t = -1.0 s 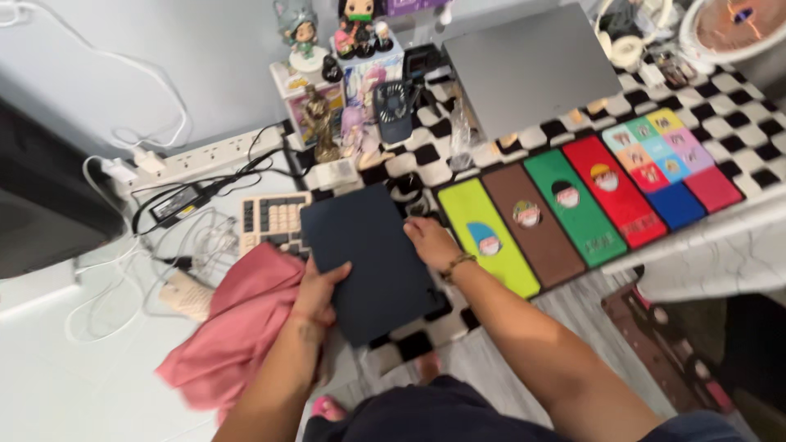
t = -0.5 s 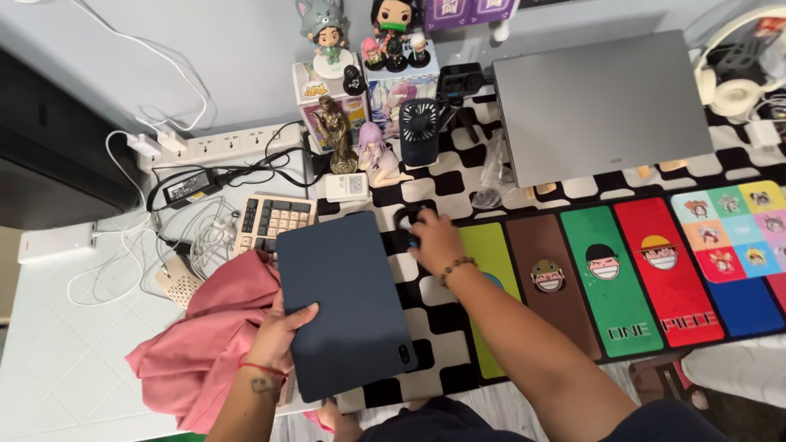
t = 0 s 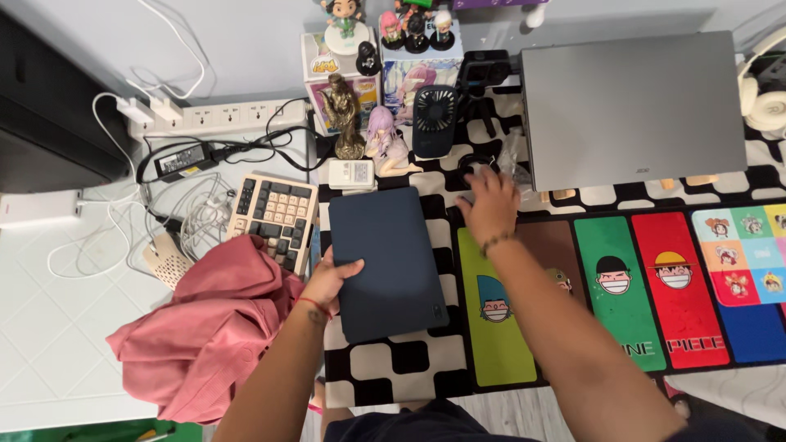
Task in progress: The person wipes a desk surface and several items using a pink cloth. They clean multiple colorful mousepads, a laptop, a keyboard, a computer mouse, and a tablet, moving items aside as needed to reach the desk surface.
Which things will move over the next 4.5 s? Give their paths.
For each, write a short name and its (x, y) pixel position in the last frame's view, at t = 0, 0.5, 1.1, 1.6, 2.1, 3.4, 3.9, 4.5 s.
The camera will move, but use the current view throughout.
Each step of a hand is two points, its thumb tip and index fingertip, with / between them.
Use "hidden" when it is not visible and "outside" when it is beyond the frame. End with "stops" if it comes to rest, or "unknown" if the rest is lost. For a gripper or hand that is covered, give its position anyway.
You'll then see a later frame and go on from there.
dark blue tablet: (386, 263) (390, 260) (375, 249) (376, 235) (358, 238) (234, 318) stops
pink cloth: (203, 331) (203, 331) (203, 331) (203, 331) (203, 331) (25, 348) outside (62, 291)
cream honeycomb computer mouse: (166, 260) (166, 260) (166, 260) (166, 260) (166, 260) (179, 248) (92, 208) hidden
left hand: (362, 263)/(355, 241) (360, 249)/(352, 242) (358, 248)/(325, 234) (362, 194)/(329, 170) (338, 228)/(316, 185) outside outside (85, 242)/(116, 226)
right hand: (458, 200)/(468, 176) (453, 217)/(458, 199) (424, 190)/(428, 181) (409, 210)/(431, 186) (399, 212)/(415, 182) (161, 270)/(191, 242) (82, 284)/(93, 238) (88, 286)/(98, 241)

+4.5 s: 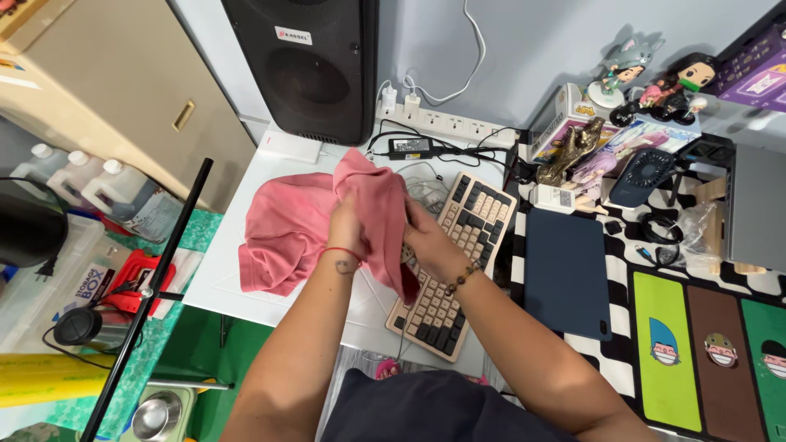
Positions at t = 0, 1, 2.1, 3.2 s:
pink cloth: (322, 223) (329, 186) (321, 199) (316, 232)
cream honeycomb computer mouse: hidden (560, 250) hidden (398, 200)
left hand: (368, 191)/(374, 186) (274, 115)/(288, 119) (266, 135)/(282, 136) (356, 184)/(356, 179)
right hand: (394, 224)/(392, 193) (553, 273)/(529, 217) unknown

